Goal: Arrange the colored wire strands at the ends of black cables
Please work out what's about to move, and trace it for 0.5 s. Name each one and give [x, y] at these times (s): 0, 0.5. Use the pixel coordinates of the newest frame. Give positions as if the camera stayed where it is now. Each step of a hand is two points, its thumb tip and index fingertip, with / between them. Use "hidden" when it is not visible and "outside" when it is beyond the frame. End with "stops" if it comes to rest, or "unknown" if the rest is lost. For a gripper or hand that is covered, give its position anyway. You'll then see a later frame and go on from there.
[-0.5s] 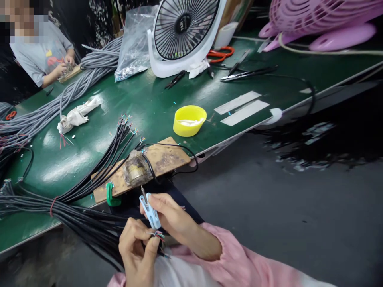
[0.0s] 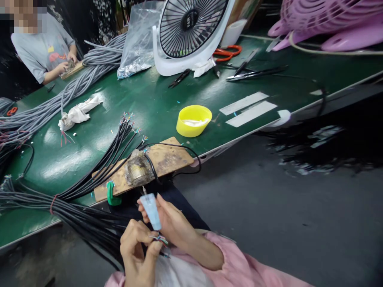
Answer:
black cable with colored wire strands: [158, 238] [125, 232]
left hand: [157, 237]/[155, 247] [117, 248]/[123, 240]
right hand: [157, 192]/[141, 202] [127, 235]/[121, 217]

